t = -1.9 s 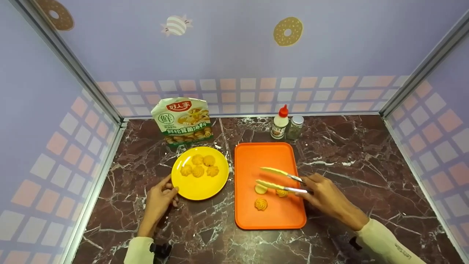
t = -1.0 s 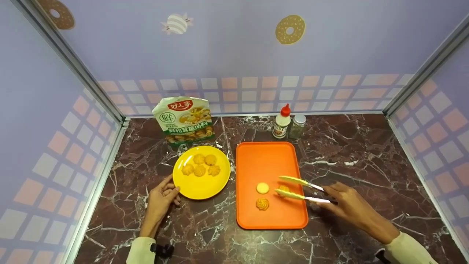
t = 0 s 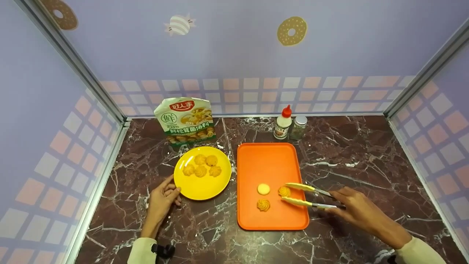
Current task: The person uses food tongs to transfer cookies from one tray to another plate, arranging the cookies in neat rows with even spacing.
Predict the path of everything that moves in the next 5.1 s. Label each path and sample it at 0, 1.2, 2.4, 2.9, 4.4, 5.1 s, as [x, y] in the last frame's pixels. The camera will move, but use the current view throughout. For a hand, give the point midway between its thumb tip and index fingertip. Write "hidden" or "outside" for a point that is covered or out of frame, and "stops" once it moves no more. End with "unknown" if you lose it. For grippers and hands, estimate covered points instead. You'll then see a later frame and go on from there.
metal tongs with yellow tips: [310, 197] [307, 196] [296, 182] [290, 180] [259, 173] [245, 173]
golden swirl cookie: [284, 192] [283, 190] [272, 176] [266, 174] [235, 169] [222, 171]
right hand: [324, 200] [318, 199] [308, 188] [300, 185] [271, 176] [256, 177]

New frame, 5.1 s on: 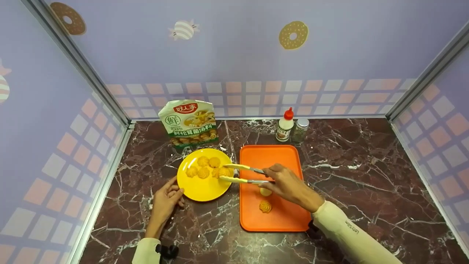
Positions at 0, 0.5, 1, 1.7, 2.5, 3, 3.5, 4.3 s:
metal tongs with yellow tips: [248, 175] [239, 175] [232, 177] [222, 180] [217, 181] [217, 181] [217, 182] [213, 180]
golden swirl cookie: [224, 172] [214, 175] [207, 177] [198, 181] [194, 182] stops
right hand: [259, 178] [248, 178] [242, 179] [232, 182] [226, 182] [225, 181] [225, 182] [221, 180]

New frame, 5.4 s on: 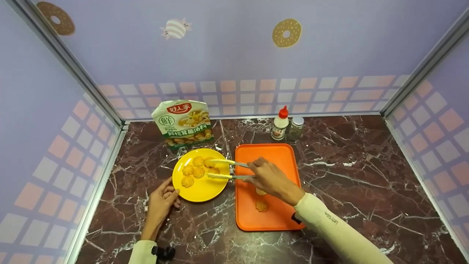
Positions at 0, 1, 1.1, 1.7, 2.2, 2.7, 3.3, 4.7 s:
metal tongs with yellow tips: [234, 170] [265, 163] [267, 164] [280, 168] [284, 175] [288, 184] [290, 194] [288, 204]
right hand: [243, 172] [274, 168] [276, 168] [290, 173] [296, 179] [300, 186] [302, 195] [300, 203]

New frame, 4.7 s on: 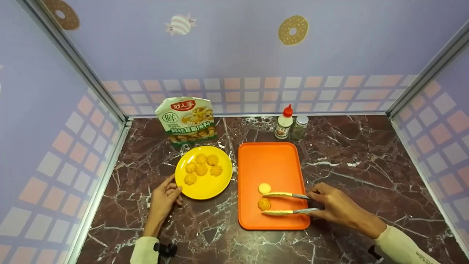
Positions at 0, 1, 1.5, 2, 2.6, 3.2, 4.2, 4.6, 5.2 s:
metal tongs with yellow tips: [291, 204] [287, 202] [286, 197] [284, 188] [278, 180] [272, 177] [259, 173] [252, 172] [243, 172]
golden swirl cookie: [265, 204] [262, 202] [260, 195] [259, 185] [253, 178] [248, 174] [234, 170] [228, 170] [218, 171]
right hand: [303, 203] [300, 204] [298, 198] [296, 189] [290, 181] [284, 177] [269, 173] [262, 173] [252, 173]

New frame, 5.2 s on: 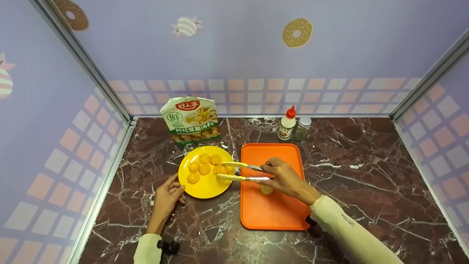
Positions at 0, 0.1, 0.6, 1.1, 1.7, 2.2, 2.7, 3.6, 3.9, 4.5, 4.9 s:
metal tongs with yellow tips: [245, 172] [244, 172] [237, 173] [232, 178] [230, 178] [228, 178] [228, 178] [239, 174] [250, 173] [270, 171] [280, 173]
golden swirl cookie: [221, 171] [220, 171] [214, 174] [208, 178] [206, 179] stops
right hand: [255, 174] [254, 173] [247, 175] [241, 177] [237, 177] [235, 177] [236, 177] [250, 175] [260, 174] [281, 172] [291, 176]

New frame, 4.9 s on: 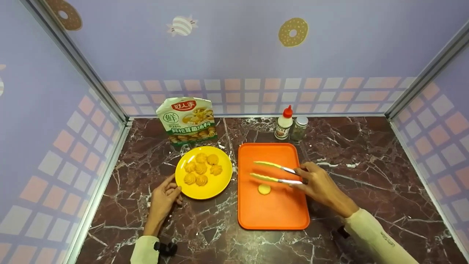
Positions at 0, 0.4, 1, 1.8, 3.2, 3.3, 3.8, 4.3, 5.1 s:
metal tongs with yellow tips: [278, 173] [287, 178] [291, 182] [292, 189] [286, 191] [286, 190] [286, 187] [284, 184] [279, 180]
pale smooth round cookie: [264, 189] [264, 189] [264, 189] [264, 189] [263, 189] [263, 188] [262, 185] [260, 182] [256, 179]
right hand: [289, 175] [298, 179] [302, 184] [303, 190] [298, 192] [298, 191] [297, 188] [295, 186] [291, 182]

